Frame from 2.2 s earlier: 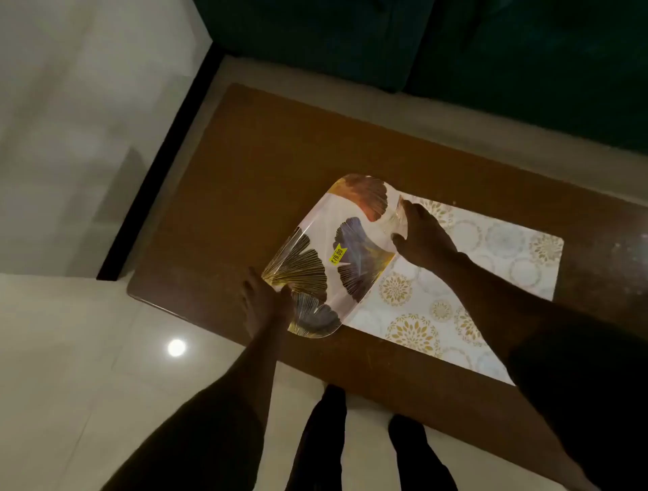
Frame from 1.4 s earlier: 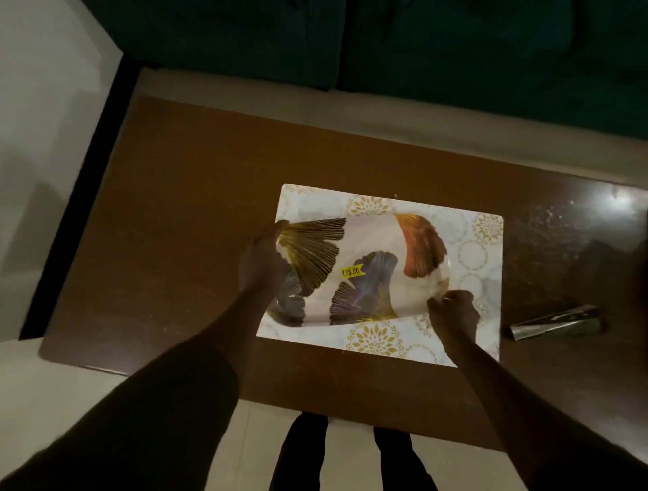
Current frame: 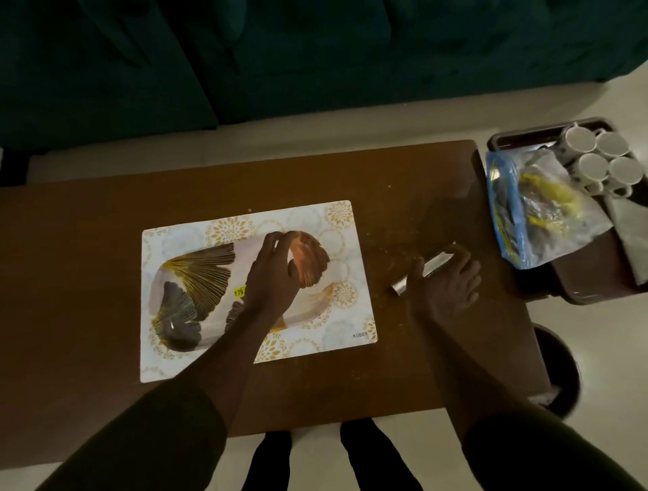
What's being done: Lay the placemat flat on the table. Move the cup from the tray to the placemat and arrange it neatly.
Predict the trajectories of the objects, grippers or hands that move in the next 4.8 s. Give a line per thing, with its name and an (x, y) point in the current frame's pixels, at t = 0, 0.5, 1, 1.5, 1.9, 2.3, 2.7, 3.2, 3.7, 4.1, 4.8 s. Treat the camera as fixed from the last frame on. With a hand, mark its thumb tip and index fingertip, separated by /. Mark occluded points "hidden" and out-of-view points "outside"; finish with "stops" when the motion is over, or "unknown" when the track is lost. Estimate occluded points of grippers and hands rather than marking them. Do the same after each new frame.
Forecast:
metal napkin holder: (425, 271) (379, 270) (380, 262) stops
white cup: (590, 170) (590, 170) (590, 170) (590, 170) (590, 170) (593, 168) (617, 165) (549, 140) (271, 226) (214, 268) (209, 268)
white cup: (624, 174) (624, 174) (624, 174) (624, 174) (624, 174) (619, 173) (647, 174) (601, 120) (320, 196) (258, 255) (258, 255)
left hand: (291, 261)/(293, 233) (318, 250)/(320, 222) (383, 193)/(376, 173) (529, 173)/(523, 148) (593, 174)/(605, 147) (608, 181)/(583, 154) (638, 171)/(610, 148) (575, 150)/(540, 124) (290, 229)/(259, 205) (233, 272)/(207, 252) (217, 280)/(212, 247)
right hand: (421, 260)/(451, 252) (376, 284)/(381, 240) (473, 166)/(495, 152) (633, 196)/(632, 185) (644, 183)/outside (617, 181)/(636, 163) (642, 174)/outside (588, 132)/(614, 111) (313, 221)/(320, 179) (251, 276)/(258, 238) (268, 270)/(248, 237)

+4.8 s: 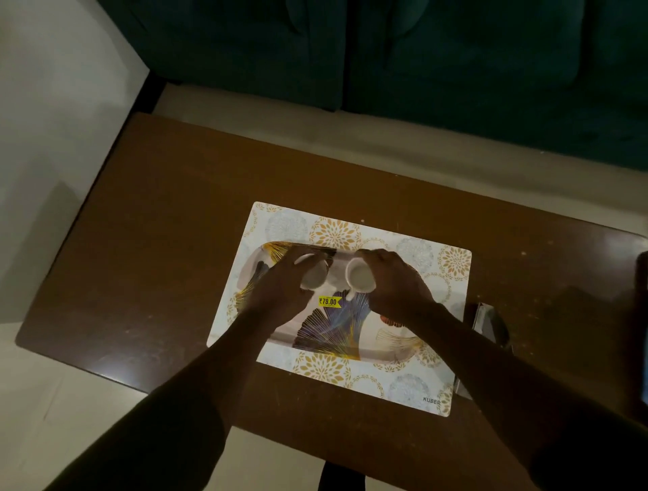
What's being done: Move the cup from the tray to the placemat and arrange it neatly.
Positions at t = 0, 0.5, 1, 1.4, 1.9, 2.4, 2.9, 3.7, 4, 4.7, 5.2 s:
white cup: (360, 274) (354, 287) stops
white cup: outside outside outside outside outside outside outside (606, 300) (368, 320) (309, 323) (306, 316)
white cup: outside outside outside outside outside outside outside outside (427, 300) (361, 330) (359, 319)
left hand: (314, 285)/(323, 251) (333, 290)/(323, 252) (337, 303)/(312, 249) (373, 227)/(349, 196) outside outside outside outside/(616, 269) (399, 342)/(363, 299) (334, 336)/(293, 300) (316, 338)/(298, 301)
right hand: (367, 295)/(360, 254) (333, 287)/(373, 291) (347, 278)/(385, 280) (504, 212)/(509, 214) outside outside outside outside (428, 341)/(426, 285) (357, 363)/(377, 301) (359, 340)/(369, 303)

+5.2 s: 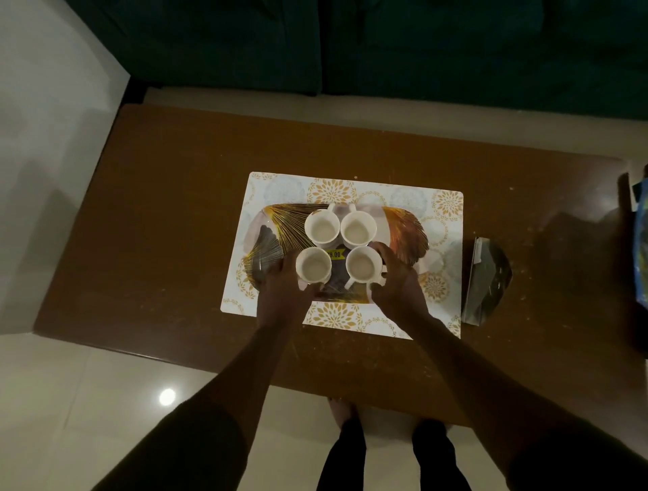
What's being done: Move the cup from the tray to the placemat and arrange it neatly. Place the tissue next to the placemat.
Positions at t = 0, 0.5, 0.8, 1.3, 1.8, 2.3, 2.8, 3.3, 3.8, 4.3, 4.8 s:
white cup: (363, 265) (355, 267) stops
folded white tissues: outside outside outside outside outside outside outside outside outside outside (578, 244)
left hand: (325, 283)/(304, 252) (331, 279)/(307, 255) (332, 277)/(310, 255) (331, 235)/(307, 220) (605, 226)/(582, 190) outside outside outside outside outside (546, 214)/(545, 202)
right hand: (365, 280)/(371, 243) (348, 279)/(363, 247) (348, 281)/(365, 249) (420, 237)/(436, 206) outside outside outside outside outside outside (561, 265)/(568, 262)

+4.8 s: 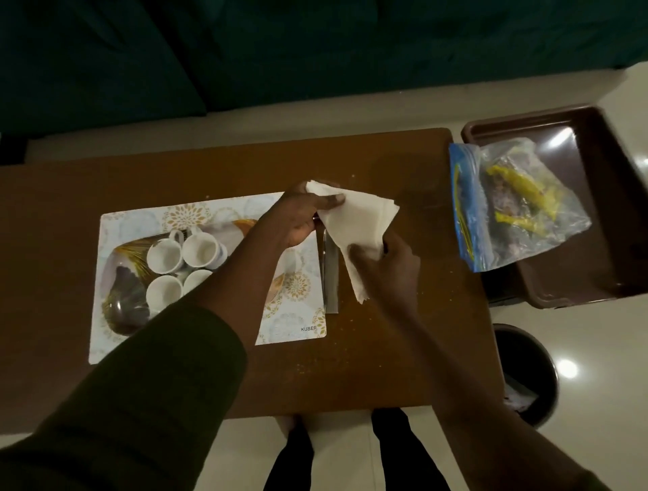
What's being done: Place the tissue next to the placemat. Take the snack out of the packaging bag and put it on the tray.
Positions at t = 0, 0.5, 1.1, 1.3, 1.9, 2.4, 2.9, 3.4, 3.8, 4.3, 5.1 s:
folded white tissues: (356, 225) (337, 238) (332, 258) (330, 260) (332, 264) (353, 240) stops
clear zip bag with blue seal: (514, 202) (514, 202) (514, 202) (514, 202) (514, 202) (514, 202) (512, 199) (541, 181) (480, 159) (425, 207) (456, 222)
yellow snack packet: (524, 186) (524, 186) (524, 186) (524, 186) (524, 186) (524, 186) (524, 186) (524, 186) (524, 186) (524, 186) (406, 216)
left hand: (343, 199)/(340, 188) (316, 226)/(327, 215) (319, 227)/(331, 235) (317, 228)/(334, 226) (318, 216)/(340, 207) (440, 185)/(434, 166) (490, 183)/(478, 191) (569, 143)/(560, 166) (483, 146)/(477, 143) (413, 201)/(414, 198) (418, 199)/(423, 194)
right hand: (355, 246)/(365, 240) (327, 269)/(339, 254) (328, 266)/(341, 259) (330, 263)/(336, 259) (339, 243)/(355, 245) (507, 193)/(510, 186) (520, 188)/(535, 180) (574, 141)/(554, 156) (540, 107)/(526, 129) (500, 143)/(513, 127) (411, 214)/(418, 217)

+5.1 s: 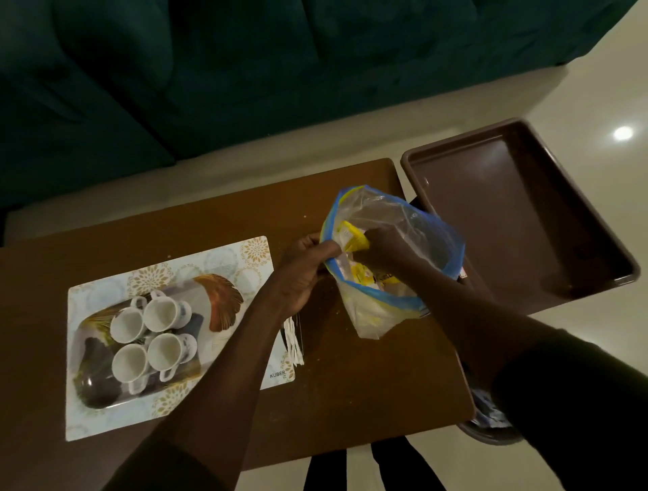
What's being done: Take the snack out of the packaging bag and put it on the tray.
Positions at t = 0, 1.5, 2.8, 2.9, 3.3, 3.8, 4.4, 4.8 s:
clear zip bag with blue seal: (387, 261) (414, 243) (408, 272) (409, 265) (407, 250) (411, 254) (416, 244) (427, 242)
yellow snack packet: (359, 248) (500, 249) stops
yellow snack packet: (367, 278) (367, 278) (407, 267) (422, 260) (574, 192) (534, 264) (535, 246) (540, 226)
left hand: (343, 248)/(345, 244) (383, 227)/(384, 225) (384, 241)/(387, 234) (389, 235)/(380, 234) (378, 230)/(382, 240) (389, 232)/(393, 244) (395, 222)/(405, 228) (410, 220)/(417, 226)
right hand: (354, 252)/(363, 253) (506, 178)/(494, 181) (407, 244)/(406, 241) (426, 230)/(422, 223) (581, 173)/(583, 159) (506, 221)/(512, 223) (516, 247)/(524, 241) (507, 233)/(511, 234)

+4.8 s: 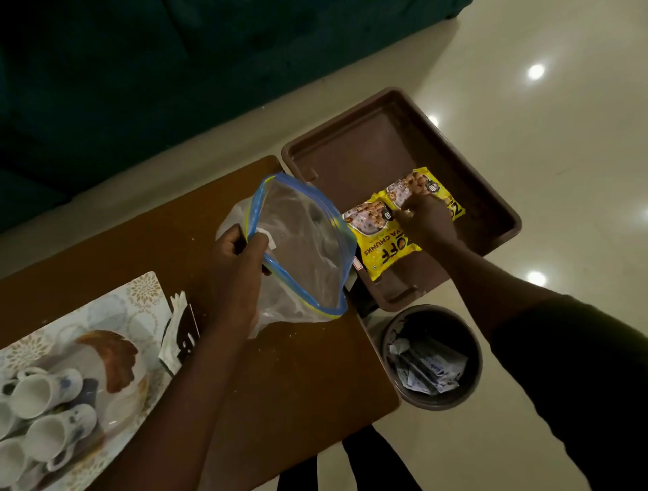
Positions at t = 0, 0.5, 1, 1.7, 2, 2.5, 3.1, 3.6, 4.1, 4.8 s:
clear zip bag with blue seal: (292, 251) (295, 236) (304, 255) (300, 301) (298, 301) (297, 292) (315, 323) (419, 343) (435, 357) (435, 357)
left hand: (264, 233)/(269, 240) (274, 223)/(273, 227) (239, 211)/(242, 222) (217, 268)/(194, 251) (240, 329)/(244, 270) (231, 302)/(208, 304) (298, 310)/(305, 308) (413, 365)/(427, 356) (410, 340)/(414, 331) (353, 260)/(352, 266)
right hand: (398, 212)/(404, 210) (338, 267)/(334, 224) (351, 258)/(341, 255) (327, 280)/(345, 246) (311, 260)/(317, 240) (325, 287)/(333, 282) (304, 353)/(306, 335) (407, 355)/(431, 316) (448, 359)/(479, 338) (497, 257)/(493, 247)

